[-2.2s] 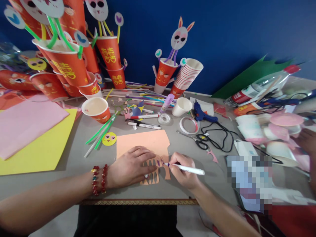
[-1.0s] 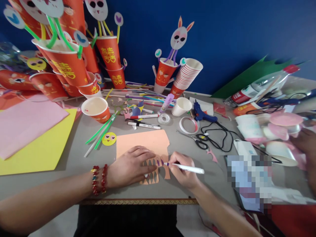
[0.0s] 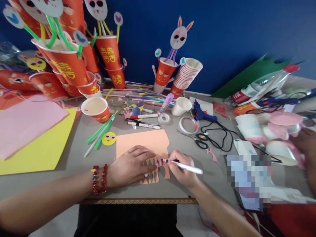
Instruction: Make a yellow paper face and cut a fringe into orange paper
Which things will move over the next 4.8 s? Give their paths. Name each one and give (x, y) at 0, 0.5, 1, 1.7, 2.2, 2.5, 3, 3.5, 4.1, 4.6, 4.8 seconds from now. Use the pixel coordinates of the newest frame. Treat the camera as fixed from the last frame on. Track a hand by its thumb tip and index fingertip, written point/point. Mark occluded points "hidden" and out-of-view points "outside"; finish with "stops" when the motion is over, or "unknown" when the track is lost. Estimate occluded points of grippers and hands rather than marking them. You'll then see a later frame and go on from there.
left hand: (148, 174)/(158, 167) (148, 174)/(158, 167) (149, 174)/(158, 167) (148, 175)/(158, 167) (148, 174)/(158, 167) (149, 174)/(158, 167) (148, 174)/(158, 168) (146, 168)/(151, 165) (146, 174)/(154, 170) (148, 176)/(158, 167) (148, 175)/(157, 167)
right hand: (171, 161)/(172, 166) (171, 161)/(173, 167) (171, 162)/(174, 167) (171, 163)/(173, 169) (171, 163)/(174, 168) (171, 163)/(174, 169) (172, 161)/(174, 167) (172, 159)/(172, 158) (166, 163)/(170, 166) stops

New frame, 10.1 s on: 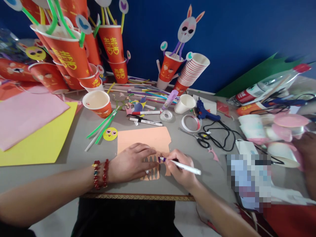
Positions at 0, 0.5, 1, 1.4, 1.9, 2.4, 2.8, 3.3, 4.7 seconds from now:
white marker with purple tip: (181, 166) (181, 165) (188, 164) (191, 167) (187, 159) (186, 162) stops
left hand: (148, 170)/(159, 164) (149, 170)/(160, 163) (149, 170)/(159, 164) (150, 164)/(153, 163) (150, 172)/(159, 165) stops
right hand: (168, 160)/(170, 164) (168, 160)/(170, 164) (173, 159)/(175, 162) (175, 160)/(177, 162) (173, 156)/(175, 160) (172, 157)/(175, 163) stops

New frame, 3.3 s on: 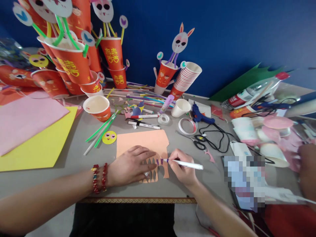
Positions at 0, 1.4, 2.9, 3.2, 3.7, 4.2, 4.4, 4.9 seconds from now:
white marker with purple tip: (184, 164) (183, 163) (184, 165) (187, 162) (174, 177) (163, 174) (161, 171) (156, 172)
left hand: (148, 174)/(157, 166) (148, 173)/(157, 166) (148, 173)/(158, 166) (148, 174)/(157, 167) (150, 171)/(157, 166) (150, 176)/(145, 171) (147, 180)/(141, 170) (143, 184)/(138, 170)
right hand: (171, 159)/(172, 164) (171, 160)/(173, 165) (171, 162)/(174, 167) (173, 157)/(175, 161) (159, 174)/(160, 177) (153, 170)/(150, 170) (156, 162)/(153, 174) (153, 162)/(148, 173)

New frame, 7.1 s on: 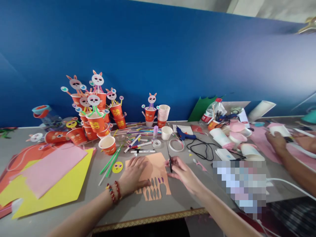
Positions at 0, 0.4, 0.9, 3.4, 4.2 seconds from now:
orange paper sheet with cutouts: (148, 174) (148, 173) (149, 174) (134, 156) (134, 158)
black-handled scissors: (170, 161) (169, 162) (168, 163) (157, 179) (157, 179)
left hand: (151, 183)/(149, 164) (150, 183)/(148, 163) (151, 183)/(147, 159) (145, 167)/(149, 162) (145, 164)/(151, 168)
right hand: (170, 163)/(170, 163) (168, 164)/(168, 162) (167, 168)/(169, 163) (155, 181)/(152, 185) (154, 181)/(152, 185)

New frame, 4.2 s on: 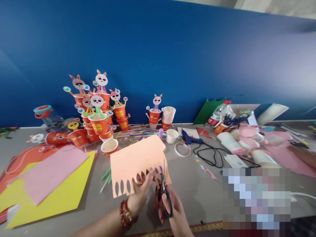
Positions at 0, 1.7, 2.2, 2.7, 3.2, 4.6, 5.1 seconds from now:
left hand: (151, 172)/(157, 175) (150, 180)/(154, 168) unknown
right hand: (161, 192)/(158, 194) (162, 194)/(156, 196) (161, 195)/(158, 200) (163, 195)/(161, 200) (164, 195)/(163, 203) (167, 196)/(167, 205) (168, 197)/(169, 209)

